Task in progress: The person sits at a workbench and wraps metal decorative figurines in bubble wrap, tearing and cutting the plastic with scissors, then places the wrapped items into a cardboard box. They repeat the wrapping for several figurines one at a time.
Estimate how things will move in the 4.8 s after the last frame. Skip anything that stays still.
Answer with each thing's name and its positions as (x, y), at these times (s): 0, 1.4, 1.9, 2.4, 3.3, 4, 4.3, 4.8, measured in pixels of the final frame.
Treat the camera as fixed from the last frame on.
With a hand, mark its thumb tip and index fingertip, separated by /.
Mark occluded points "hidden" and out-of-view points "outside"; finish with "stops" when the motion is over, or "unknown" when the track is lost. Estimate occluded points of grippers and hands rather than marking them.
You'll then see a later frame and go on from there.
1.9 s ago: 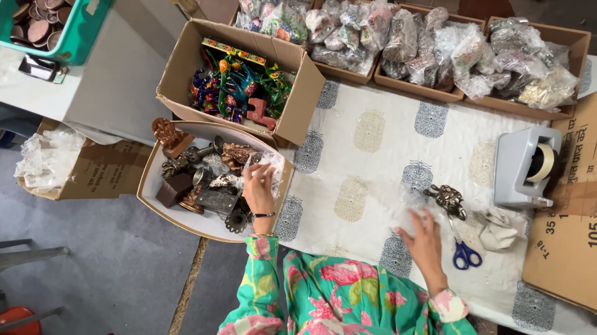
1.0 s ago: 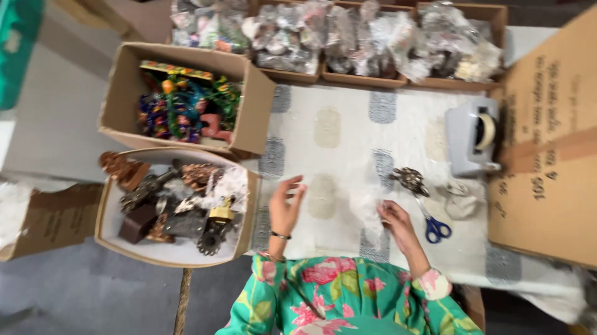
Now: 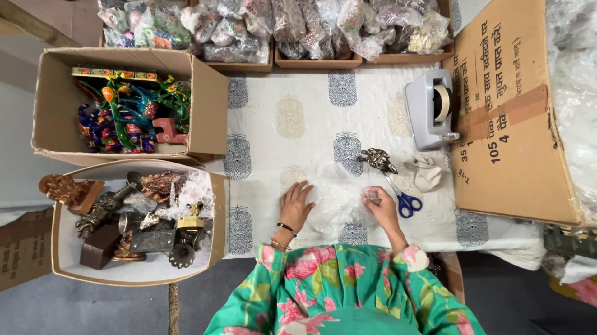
clear bubble wrap sheet: (336, 202) (323, 175) (326, 175) (326, 175) (326, 175) (326, 175) (326, 175) (329, 183)
left hand: (313, 203)/(311, 185) (276, 190)/(275, 181) (256, 183)/(253, 179) (256, 176)/(254, 176) (174, 203)/(166, 198) (325, 226)/(318, 184) (298, 209)/(274, 183) (309, 213)/(298, 195)
right hand: (363, 200)/(367, 190) (327, 196)/(339, 166) (325, 208)/(336, 172) (325, 209)/(335, 173) (327, 211)/(337, 176) (343, 207)/(359, 174) (345, 208)/(359, 174) (350, 230)/(355, 216)

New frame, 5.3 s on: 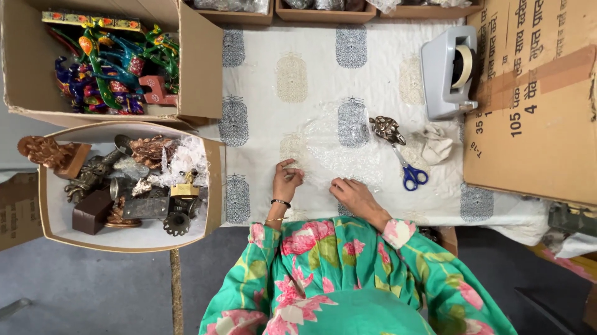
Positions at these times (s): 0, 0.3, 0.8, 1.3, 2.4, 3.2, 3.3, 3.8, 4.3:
left hand: (302, 172)/(292, 160) (301, 169)/(290, 158) (301, 170)/(292, 164) (298, 163)/(291, 160) (318, 177)/(316, 172) (317, 174)/(315, 160) (317, 174)/(315, 160) (311, 191)/(306, 172) (319, 192)/(313, 159)
right hand: (339, 196)/(333, 191) (338, 200)/(335, 196) (329, 199)/(334, 191) (321, 174)/(324, 171) (324, 169)/(329, 170) (325, 172)/(327, 163) (327, 170)/(328, 167) (372, 136)/(403, 116) (382, 134)/(399, 117)

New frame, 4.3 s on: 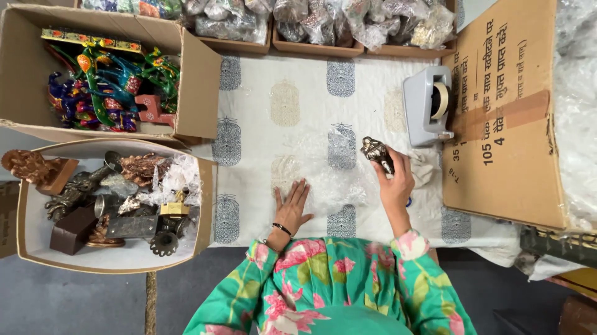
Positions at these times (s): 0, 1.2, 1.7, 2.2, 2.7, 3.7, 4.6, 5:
clear bubble wrap sheet: (325, 174) (325, 174) (333, 182) (341, 187) (343, 176) (339, 171) (352, 168) (349, 166)
bronze lion figurine: (377, 154) (326, 177) (333, 175) stops
left hand: (311, 218)/(306, 186) (305, 228)/(290, 183) (340, 235)/(330, 217) (340, 231)/(343, 226) (338, 194)/(336, 189) (335, 184)/(332, 186) (357, 193)/(353, 186) (344, 182)/(342, 179)
right hand: (372, 163)/(387, 148) (339, 178)/(348, 164) (344, 231)/(345, 209) (359, 229)/(352, 215) (354, 198)/(354, 191) (350, 193)/(352, 180) stops

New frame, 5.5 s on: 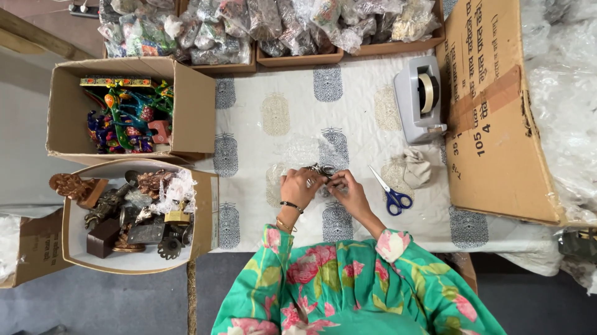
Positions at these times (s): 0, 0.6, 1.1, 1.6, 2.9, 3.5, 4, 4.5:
left hand: (321, 178)/(317, 176) (321, 180)/(316, 182) (318, 180)/(312, 185) (318, 183)/(314, 185) (320, 184)/(310, 180) (311, 182)/(301, 177) (320, 191)/(317, 184) (316, 184)/(313, 178)
right hand: (329, 189)/(334, 177) (327, 193)/(332, 185) (331, 197)/(332, 194) (333, 193)/(337, 189) (333, 200)/(333, 195) (339, 213)/(342, 208) (329, 190)/(329, 181) (318, 195)/(322, 183)

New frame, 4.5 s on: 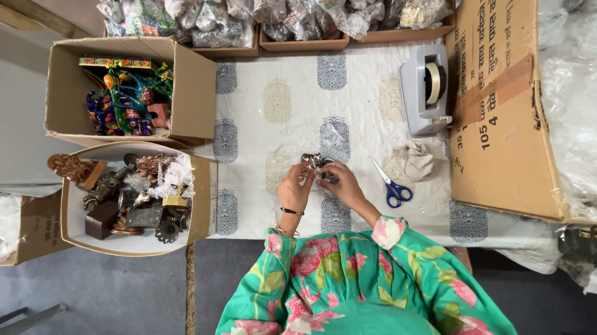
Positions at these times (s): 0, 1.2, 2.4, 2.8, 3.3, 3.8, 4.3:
left hand: (316, 171)/(313, 165) (312, 163)/(310, 160) (322, 173)/(319, 170) (321, 173)/(322, 169) (295, 164)/(296, 154) (338, 188)/(331, 168) (358, 204)/(341, 166)
right hand: (317, 182)/(322, 170) (333, 170)/(332, 165) (321, 176)/(327, 165) (325, 171)/(334, 163) (332, 160)/(337, 152) (340, 179)/(340, 172) (366, 202)/(366, 194)

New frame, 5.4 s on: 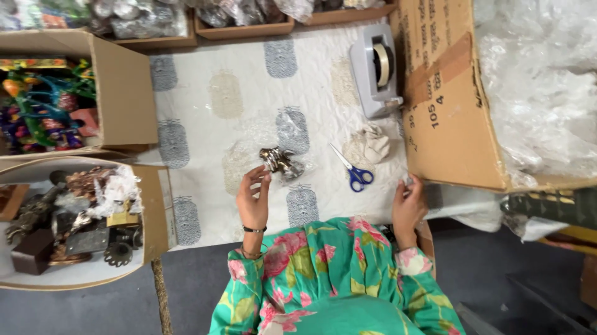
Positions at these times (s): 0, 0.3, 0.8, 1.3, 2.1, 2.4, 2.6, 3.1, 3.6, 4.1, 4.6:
clear bubble wrap sheet: (274, 154) (274, 154) (276, 156) (275, 158) (281, 155) (280, 154) (279, 155) (277, 150) (283, 159) (274, 165) (273, 169)
left hand: (268, 178)/(262, 167) (289, 202)/(268, 179) (287, 197)/(271, 189) (270, 190)/(272, 183) (282, 153)/(280, 145) (283, 153)/(282, 143) (254, 132)/(254, 124) (265, 134)/(253, 128) (281, 154)/(281, 151) (277, 176)/(280, 166) (276, 182)/(280, 171)
right hand: (396, 183)/(408, 175) (321, 173)/(323, 160) (301, 182)/(296, 164) (300, 170)/(296, 168) (291, 162)/(294, 156) (284, 164)/(290, 150) (287, 164)/(288, 152) (288, 163)/(292, 157) (289, 164)/(293, 156) (290, 165)/(291, 156) (294, 171)/(287, 166)

